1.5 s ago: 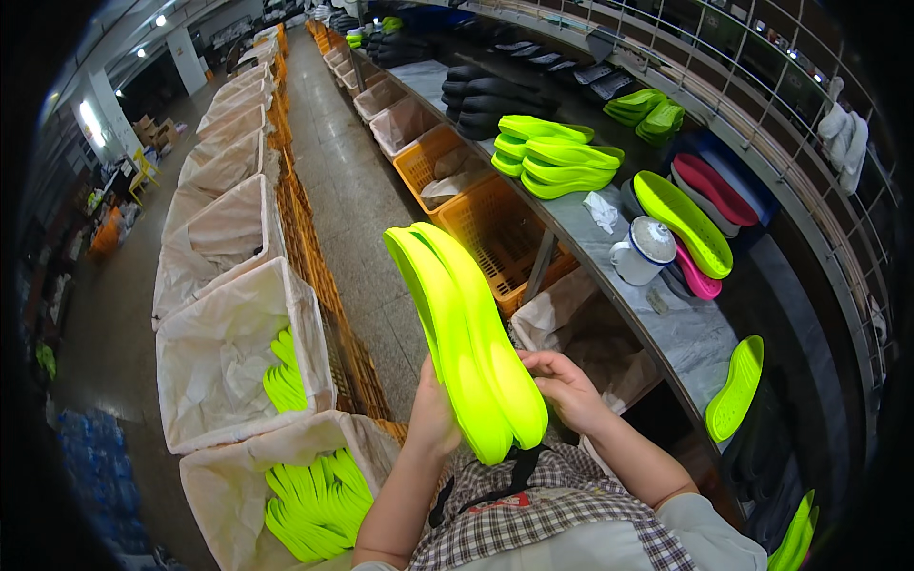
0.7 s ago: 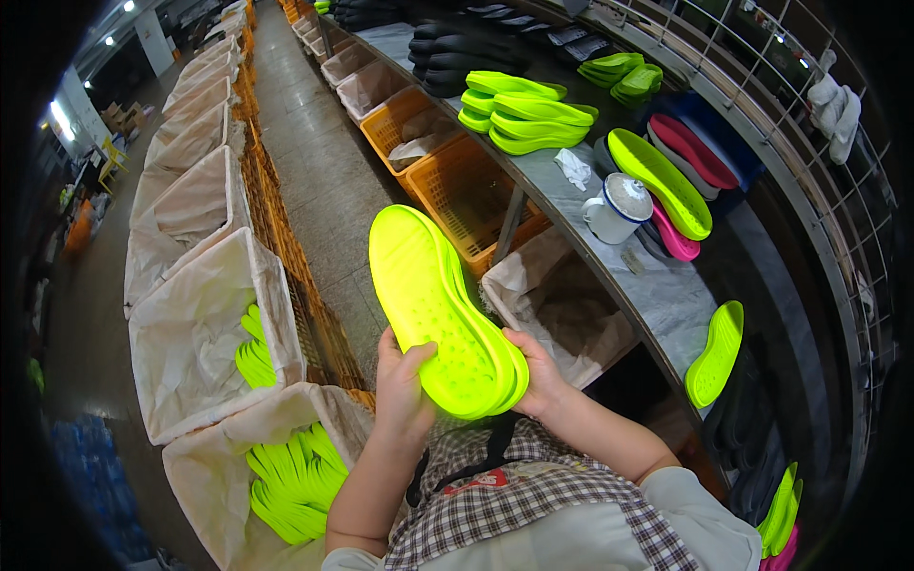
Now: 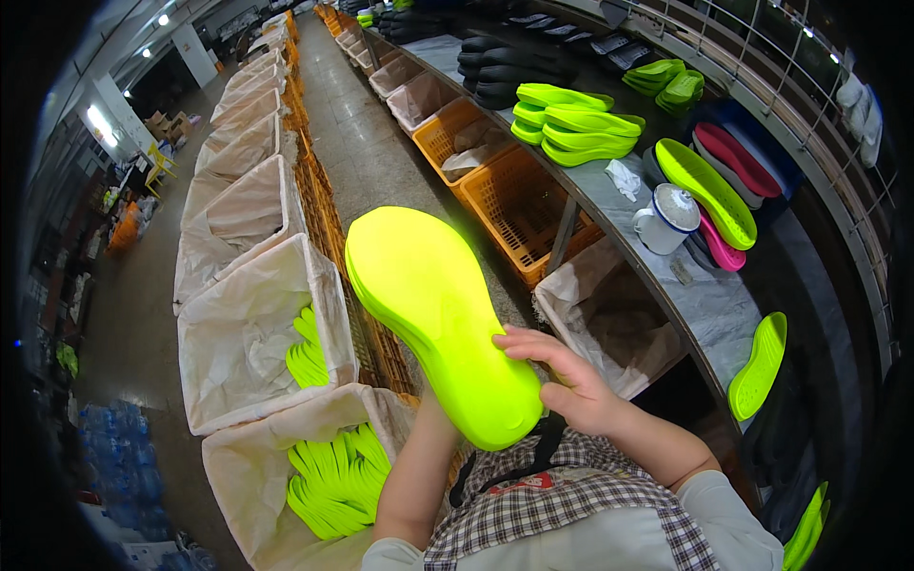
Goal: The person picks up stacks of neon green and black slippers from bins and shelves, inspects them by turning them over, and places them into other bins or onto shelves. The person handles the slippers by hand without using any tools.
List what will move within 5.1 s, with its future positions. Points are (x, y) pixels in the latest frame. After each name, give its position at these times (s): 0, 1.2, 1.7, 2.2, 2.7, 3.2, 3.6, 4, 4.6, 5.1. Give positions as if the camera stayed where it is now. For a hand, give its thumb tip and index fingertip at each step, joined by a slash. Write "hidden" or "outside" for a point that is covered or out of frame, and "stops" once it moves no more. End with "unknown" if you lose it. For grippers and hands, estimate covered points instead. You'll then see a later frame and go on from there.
neon green slipper sole: (426, 343) (524, 296) (662, 325) (728, 328) (746, 330) stops
neon green slipper sole: (446, 321) (721, 343) (732, 328) (742, 330) stops
stack of neon green slippers: (681, 91) (681, 91) (681, 91) (681, 91) (681, 91) (681, 91) (681, 91) (681, 91) (681, 97) (528, 38)
left hand: (435, 332)/(470, 310) (522, 289)/(553, 282) (648, 328)/(650, 301) (716, 319)/(723, 298) (723, 322)/(734, 305) (521, 243)/(529, 227) (470, 223)/(472, 222) (468, 218)/(465, 216) (456, 206)/(456, 207) (431, 164)/(440, 150)
right hand: (536, 396)/(504, 350) (732, 391)/(715, 361) (704, 371)/(693, 360) (676, 398)/(667, 388) (627, 393)/(622, 380) (595, 204)/(586, 198) (667, 111)/(666, 114) (685, 112)/(680, 115) (712, 120)/(709, 120) (598, 98)/(589, 98)

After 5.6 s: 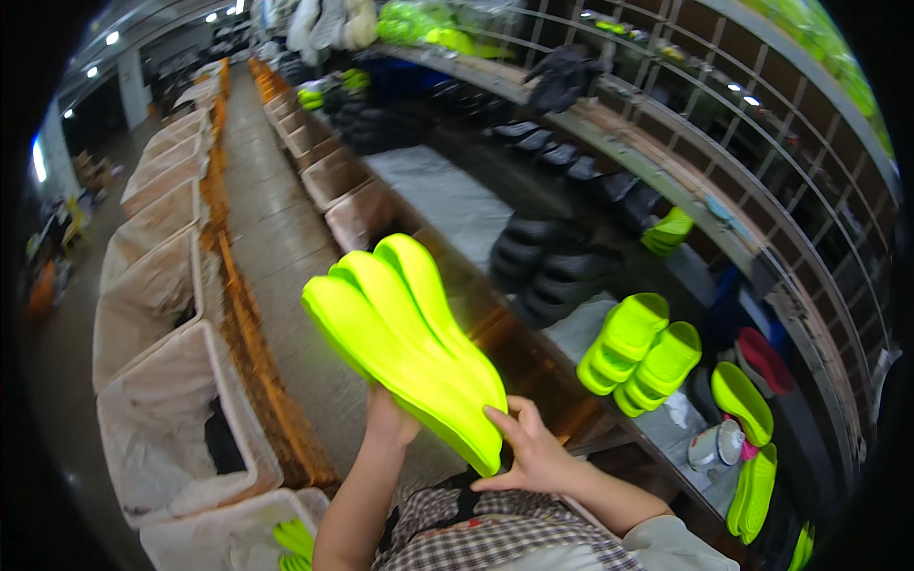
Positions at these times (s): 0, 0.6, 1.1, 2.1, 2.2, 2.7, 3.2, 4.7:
stack of neon green slippers: (411, 350) (366, 387) (392, 391) (445, 399) (447, 401) (456, 408) (408, 399) (429, 414)
left hand: (382, 361)/(405, 342) (343, 386)/(362, 357) (376, 406)/(379, 374) (429, 455)/(399, 391) (433, 456)/(405, 391) (425, 433)/(385, 378) (394, 417)/(359, 371) (412, 426)/(371, 388)
right hand: (478, 486)/(487, 407) (455, 499)/(444, 393) (442, 445)/(437, 358) (462, 451)/(438, 387) (463, 451)/(436, 396) (460, 429)/(442, 389) (481, 406)/(455, 384) (477, 404)/(456, 388)

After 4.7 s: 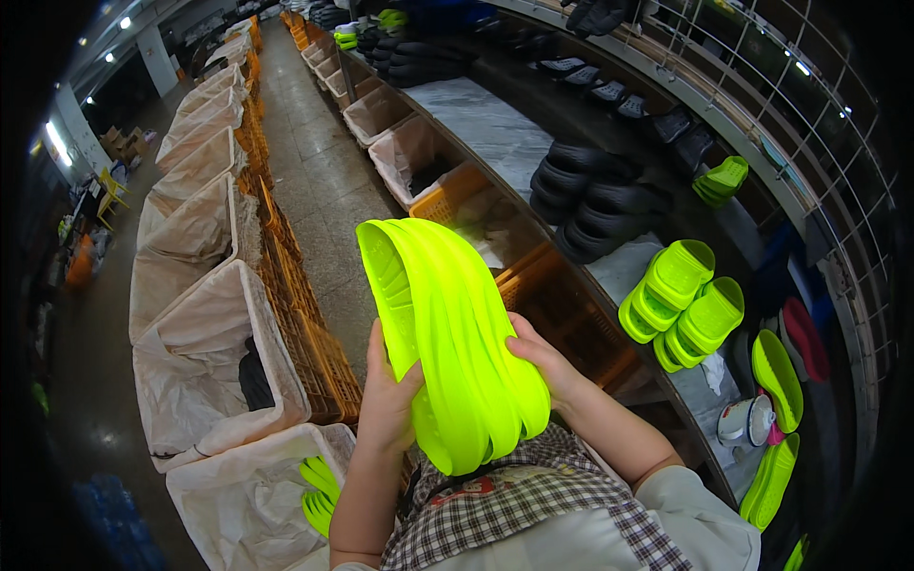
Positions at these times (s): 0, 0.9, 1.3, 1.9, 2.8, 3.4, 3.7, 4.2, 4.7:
stack of neon green slippers: (454, 345) (426, 345) (422, 355) (417, 345) (459, 348) (457, 353) (451, 352) (452, 352) (461, 373)
small stack of neon green slippers: (703, 321) (703, 321) (703, 321) (703, 321) (702, 321) (697, 317) (697, 314) (728, 371) (499, 356)
left hand: (433, 356)/(395, 315) (360, 371)/(390, 331) (366, 362)/(393, 329) (363, 353)/(380, 351) (466, 346)/(477, 336) (465, 345)/(478, 336) (465, 345)/(477, 336) (457, 339)/(472, 329) (468, 375)/(433, 355)
right hand: (505, 337)/(485, 319) (550, 301)/(501, 298) (519, 325)/(479, 320) (525, 326)/(486, 321) (733, 307)/(722, 313) (728, 305)/(708, 316) (727, 295)/(732, 317) (753, 378)/(750, 345) (498, 336)/(480, 294)

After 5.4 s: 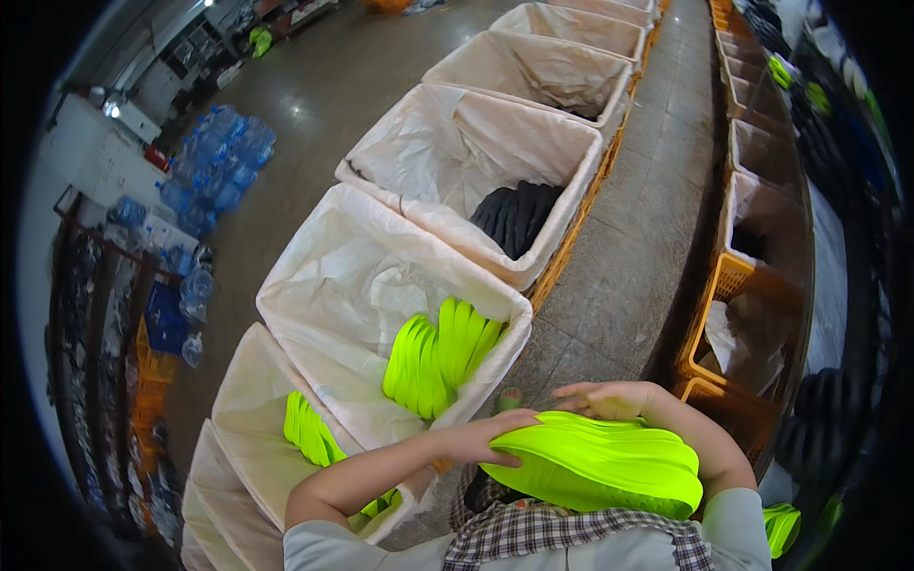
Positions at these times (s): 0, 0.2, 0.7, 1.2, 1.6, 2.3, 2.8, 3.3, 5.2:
stack of neon green slippers: (593, 475) (544, 438) (359, 284) (388, 293) (393, 291) hidden hidden hidden (419, 307)
small stack of neon green slippers: (607, 443) (566, 390) (383, 282) (414, 300) (415, 311) hidden hidden hidden hidden
left hand: (518, 467)/(543, 420) (465, 460)/(466, 415) (350, 334)/(332, 319) (394, 335)/(366, 318) (401, 337)/(377, 316) (596, 227)/(568, 187) (716, 399)/(747, 368) (699, 405)/(726, 367) (677, 321)/(687, 300)
right hand: (578, 409)/(551, 405) (537, 323)/(526, 314) (478, 345)/(473, 325) (485, 350)/(483, 339) (481, 360)/(484, 349) unknown

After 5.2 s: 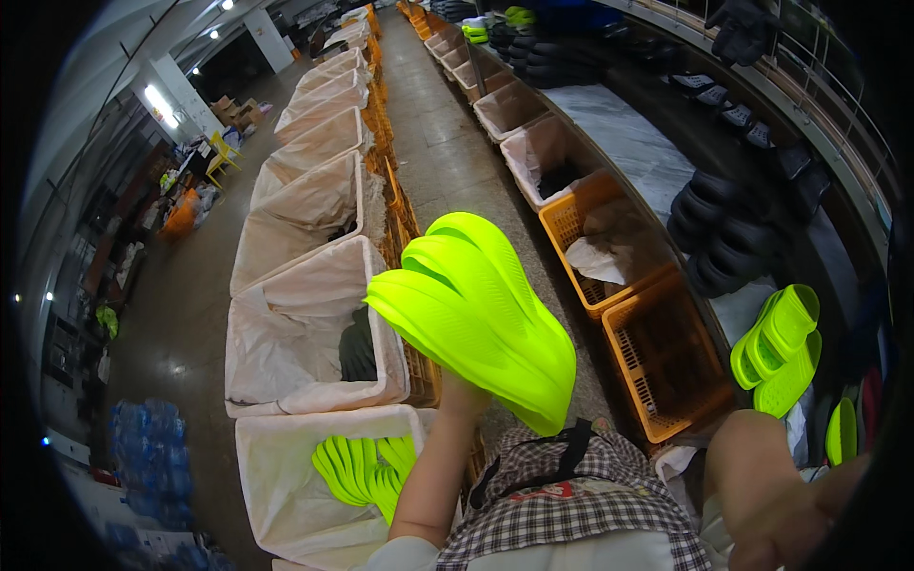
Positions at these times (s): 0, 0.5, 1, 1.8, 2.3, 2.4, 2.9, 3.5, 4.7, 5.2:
stack of neon green slippers: (478, 321) (488, 316) (494, 320) (578, 362) (551, 354) (551, 355) (541, 360) (523, 358) (538, 369) (559, 368)
left hand: (476, 341)/(479, 312) (508, 356)/(489, 324) (513, 354)/(485, 316) (552, 366)/(516, 318) (528, 353)/(517, 320) (525, 355)/(514, 319) (524, 346)/(526, 326) (509, 349)/(524, 333) (520, 350)/(541, 334) (552, 347)/(574, 337)

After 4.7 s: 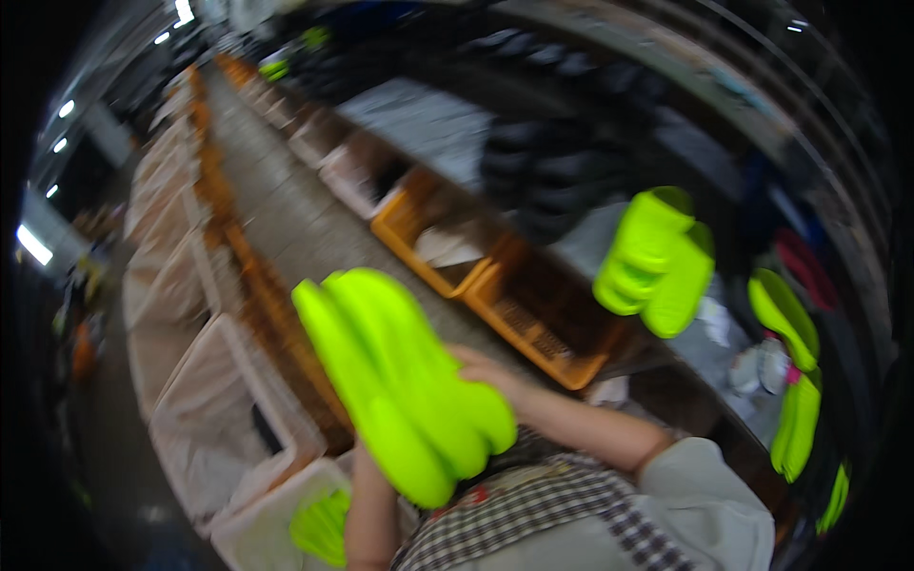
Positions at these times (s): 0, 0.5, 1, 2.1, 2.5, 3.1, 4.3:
stack of neon green slippers: (403, 385) (422, 376) (434, 369) (483, 340) (402, 356) (263, 569) (336, 567)
small stack of neon green slippers: (643, 247) (643, 247) (650, 241) (688, 236) (439, 359) (281, 541) (322, 524)
left hand: (366, 380)/(382, 355) (401, 361)/(421, 342) (403, 362)/(423, 343) (473, 340)/(439, 327) (440, 369)/(388, 376) (295, 570)/outside (327, 558)/(321, 568)
right hand: (458, 371)/(430, 350) (690, 219)/(703, 211) (663, 218)/(651, 222) (704, 194)/(691, 189) (434, 313)/(441, 256) (306, 542)/(273, 527) (344, 553)/(334, 548)

